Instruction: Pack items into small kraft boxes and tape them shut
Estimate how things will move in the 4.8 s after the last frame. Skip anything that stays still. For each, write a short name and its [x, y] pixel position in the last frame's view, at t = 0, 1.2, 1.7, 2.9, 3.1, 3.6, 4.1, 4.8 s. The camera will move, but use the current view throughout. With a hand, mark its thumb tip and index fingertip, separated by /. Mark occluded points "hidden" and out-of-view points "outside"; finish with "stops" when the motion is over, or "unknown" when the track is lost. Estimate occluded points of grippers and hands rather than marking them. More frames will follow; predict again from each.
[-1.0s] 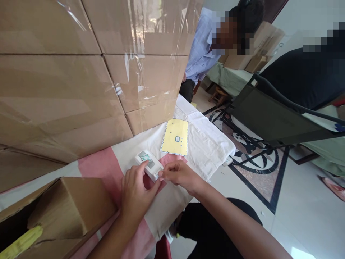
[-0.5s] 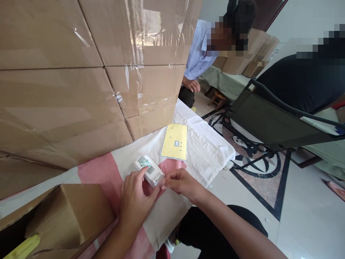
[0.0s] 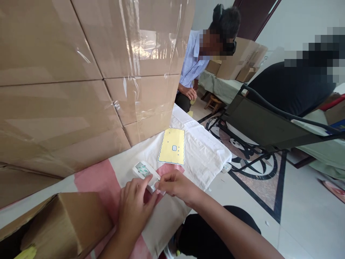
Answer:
left hand: [156, 187]/[151, 176] [155, 190]/[161, 181] [157, 189]/[157, 180] [150, 182]/[142, 167] [148, 181]/[141, 167] [143, 180]/[142, 167] [143, 180]/[141, 167] [150, 182]/[142, 168]
right hand: [151, 188]/[159, 195] [162, 193]/[171, 197] [162, 192]/[171, 196] [157, 187]/[166, 194] [156, 187]/[163, 193] [156, 187]/[164, 194] [157, 187]/[165, 194] [156, 186]/[167, 195]

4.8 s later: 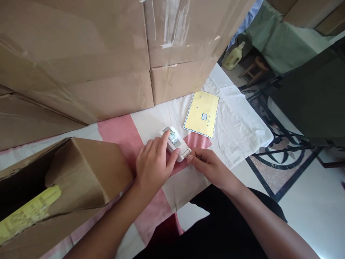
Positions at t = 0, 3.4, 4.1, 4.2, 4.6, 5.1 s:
small kraft box with yellow item inside: [62, 193] [62, 193] [63, 192] [55, 199] [46, 209] [45, 207]
strip of clear tape: [188, 155] hidden hidden hidden hidden outside
right hand: [186, 156]/[196, 167] [186, 158]/[184, 147] unknown

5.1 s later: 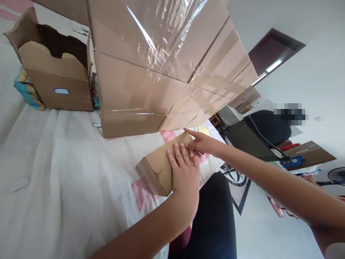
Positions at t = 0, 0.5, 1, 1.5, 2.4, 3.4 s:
strip of clear tape: [187, 146] [192, 151] [194, 148] [197, 145] stops
left hand: [192, 163]/[192, 155] [194, 164]/[190, 154] [186, 168]/[196, 153] [201, 172]/[211, 162] [226, 220]/[222, 218] [222, 216]/[218, 213]
right hand: [186, 147]/[185, 130] [189, 153]/[198, 136] [202, 124]/[201, 123] [208, 136]/[204, 130] [204, 140]/[200, 136] [205, 140]/[206, 140]

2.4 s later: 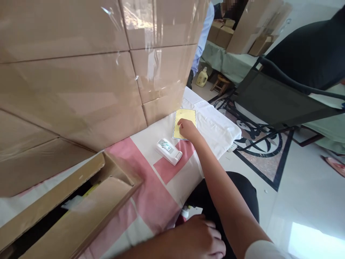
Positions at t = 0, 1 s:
left hand: [224, 258]/[219, 251] [219, 248]/[215, 241]

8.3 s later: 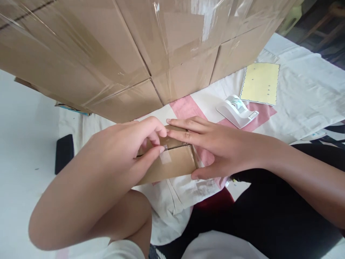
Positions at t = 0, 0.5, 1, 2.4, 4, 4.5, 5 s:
small kraft box with yellow item inside: [164, 157] [167, 154] [169, 153] [161, 152] [163, 179] [220, 180] [268, 172]
strip of clear tape: [165, 155] [167, 154] [170, 152] [172, 145] hidden hidden hidden
left hand: [160, 148]/[161, 143] [160, 145]/[161, 137] [161, 144]/[162, 137] [163, 138]/[163, 131] [174, 185]/[178, 177] unknown
right hand: [194, 178]/[165, 133] [194, 176]/[166, 143] [193, 177]/[173, 157] [191, 175]/[176, 154] [202, 203]/[186, 174] [244, 216]/[229, 175] [316, 240]/[302, 180]

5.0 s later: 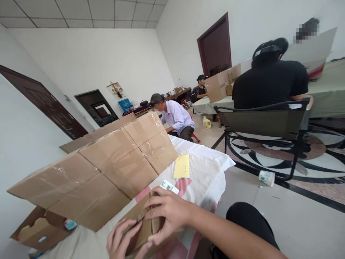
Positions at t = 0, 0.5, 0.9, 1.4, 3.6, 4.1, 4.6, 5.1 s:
small kraft box with yellow item inside: [140, 223] [131, 220] [131, 229] [136, 237] [177, 138] [173, 136] hidden hidden
pink, white and teal packet: [70, 224] [70, 224] [70, 224] [70, 224] [70, 224] [70, 224] [70, 224] [66, 217]
left hand: [142, 236]/[140, 225] [142, 235]/[135, 220] [144, 241]/[136, 222] [150, 248]/[142, 229] unknown
right hand: [150, 255]/[145, 220] [146, 246]/[144, 218] [146, 245]/[143, 224] [149, 244]/[146, 227] [175, 140]/[176, 138] [173, 136]/[173, 133] [103, 191]/[103, 189] [48, 241]/[55, 226]

